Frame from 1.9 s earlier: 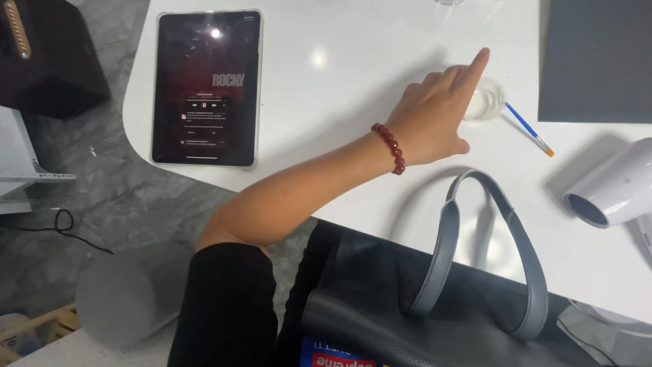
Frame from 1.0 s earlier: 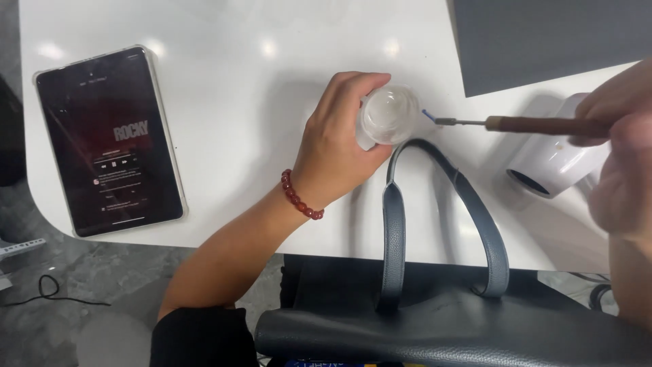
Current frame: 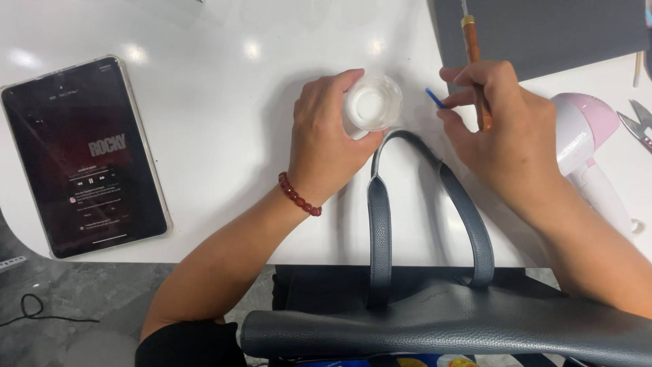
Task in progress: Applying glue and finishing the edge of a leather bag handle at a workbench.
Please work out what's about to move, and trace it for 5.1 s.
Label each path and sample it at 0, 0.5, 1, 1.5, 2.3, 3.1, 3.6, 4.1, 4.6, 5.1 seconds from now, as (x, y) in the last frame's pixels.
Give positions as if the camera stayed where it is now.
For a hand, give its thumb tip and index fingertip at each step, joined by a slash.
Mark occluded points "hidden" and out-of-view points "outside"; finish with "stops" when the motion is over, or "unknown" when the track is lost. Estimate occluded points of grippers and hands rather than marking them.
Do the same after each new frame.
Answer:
small clear plastic glue cup: (372, 103) (358, 99) (380, 126) (386, 143) (382, 143) (359, 144) (352, 141) (349, 138) (333, 94) (318, 108)
wooden-handled metal edge applicator: (474, 53) (470, 62) (510, 158) (472, 160) (466, 158) (493, 138) (495, 144) (487, 146) (553, 71) (618, 198)
small blue paintbrush: (439, 102) (451, 108) (422, 114) stops
dark leather handbag: (430, 306) (430, 306) (430, 306) (430, 306) (430, 306) (430, 306) (430, 306) (430, 306) (430, 306) (435, 344)
left hand: (384, 127)/(361, 74) (371, 122)/(344, 60) (381, 141)/(377, 93) (397, 158)/(388, 113) (396, 158)/(387, 114) (401, 164)/(376, 111) (393, 159)/(370, 107) (390, 151)/(367, 97) (365, 113)/(333, 44) (375, 274)/(412, 280)
right hand: (443, 110)/(472, 87) (457, 114)/(461, 84) (560, 178)/(545, 135) (512, 180)/(508, 144) (520, 199)/(512, 160) (565, 144)/(524, 140) (569, 163)/(536, 142) (554, 171)/(542, 133) outside/(619, 124) outside

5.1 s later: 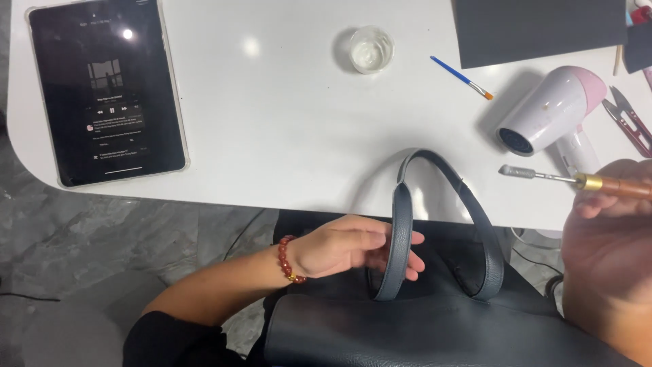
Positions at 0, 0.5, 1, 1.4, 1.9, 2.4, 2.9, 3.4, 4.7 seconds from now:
wooden-handled metal edge applicator: (596, 183) (620, 335) (553, 334) (556, 337) (562, 328) (560, 320) (561, 322) (570, 313) (562, 317)
left hand: (383, 235)/(418, 243) (427, 261)/(418, 270) (427, 254)/(441, 282) (429, 256)/(409, 276) (429, 264)/(404, 271) stops
right hand: outside/(648, 205) outside outside/(611, 342) (567, 340)/(565, 331) (618, 330)/(571, 327) (627, 341)/(600, 309) (629, 332)/(591, 321) outside/(614, 312) (626, 342)/(597, 313)

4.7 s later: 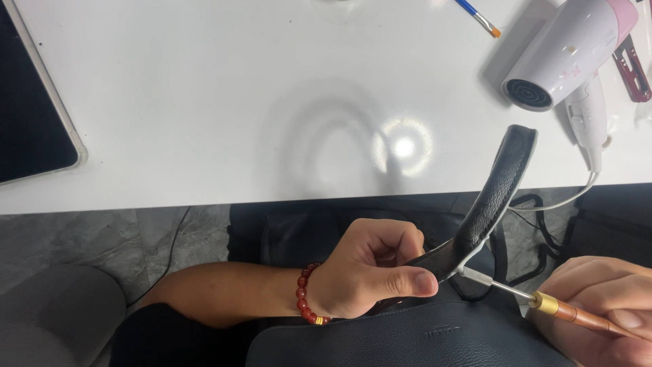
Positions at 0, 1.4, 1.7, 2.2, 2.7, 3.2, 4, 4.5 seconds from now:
wooden-handled metal edge applicator: (558, 308) (546, 317) (562, 309) (571, 304) (570, 306) (556, 311) (551, 312) (545, 318)
right hand: (626, 337)/(596, 304) (613, 342)/(574, 318) (640, 346)/(602, 313) outside/(615, 308) (634, 328)/(588, 304) (617, 332)/(580, 309) (625, 360)/(590, 311) (602, 337)/(573, 315)

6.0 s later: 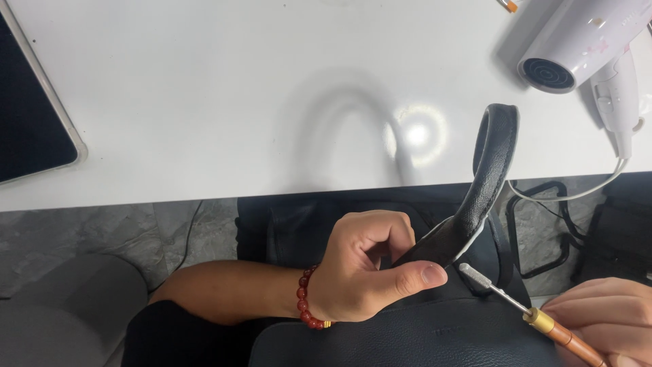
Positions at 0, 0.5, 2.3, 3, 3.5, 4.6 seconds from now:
wooden-handled metal edge applicator: (552, 328) (559, 328) (597, 323) (571, 327) (557, 329) (550, 319)
dark leather handbag: (443, 322) (440, 321) (439, 319) (438, 321) (440, 320) (455, 315)
left hand: (434, 276)/(389, 274) (435, 284)/(389, 276) (436, 290)/(391, 282) (434, 293)/(390, 283) (432, 290)/(383, 279) (437, 284)/(393, 278)
right hand: (544, 329)/(572, 341) (553, 334)/(569, 336) (605, 329)/(590, 319) (558, 334)/(573, 335) (548, 327)/(572, 339) (545, 324)/(562, 329)

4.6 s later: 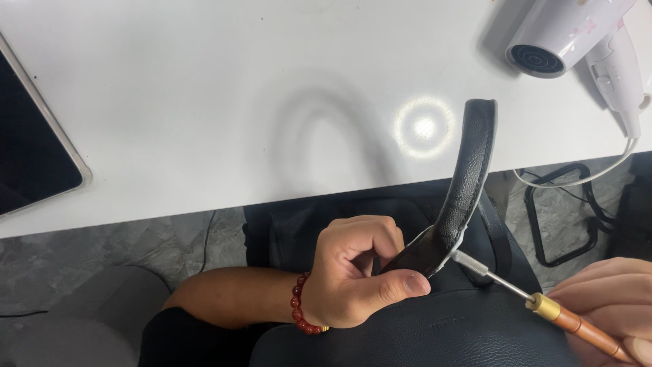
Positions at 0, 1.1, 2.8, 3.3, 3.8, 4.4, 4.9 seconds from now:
wooden-handled metal edge applicator: (557, 314) (586, 308) hidden (642, 263) outside outside outside
dark leather handbag: (441, 314) (437, 321) (428, 324) (426, 329) (442, 321) (455, 316) (439, 295)
left hand: (422, 283)/(381, 278) (426, 288)/(381, 282) (429, 294)/(386, 288) (415, 291)/(422, 228) (403, 251)/(409, 182) (385, 302)/(409, 239) (364, 279)/(376, 211)
right hand: (552, 320)/(571, 324) (576, 315)/(584, 315) unknown

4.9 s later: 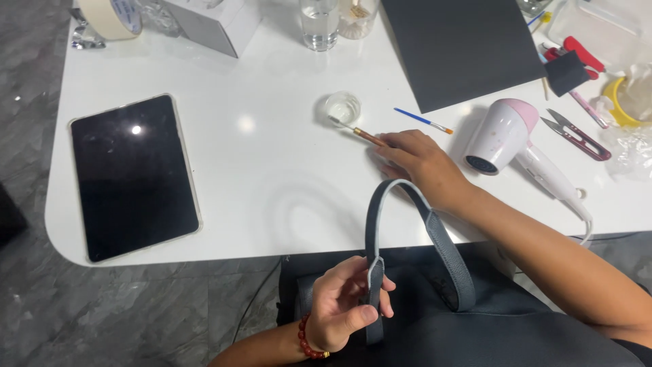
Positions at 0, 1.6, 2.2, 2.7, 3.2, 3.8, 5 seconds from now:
wooden-handled metal edge applicator: (366, 136) hidden hidden (457, 79) (372, 186) (388, 191) (416, 182)
dark leather handbag: (428, 316) (457, 314) (447, 335) (426, 337) (423, 330) (430, 328) (426, 317)
white tissue: hidden hidden hidden (411, 108) (347, 240) (317, 231) (352, 257)
left hand: (372, 309)/(374, 254) (366, 281)/(367, 232) (402, 290)/(407, 238) (384, 333)/(395, 272) (348, 260)/(340, 226) (305, 230)/(297, 230) (370, 224)/(375, 219)
right hand: (387, 171)/(376, 147) outside unknown

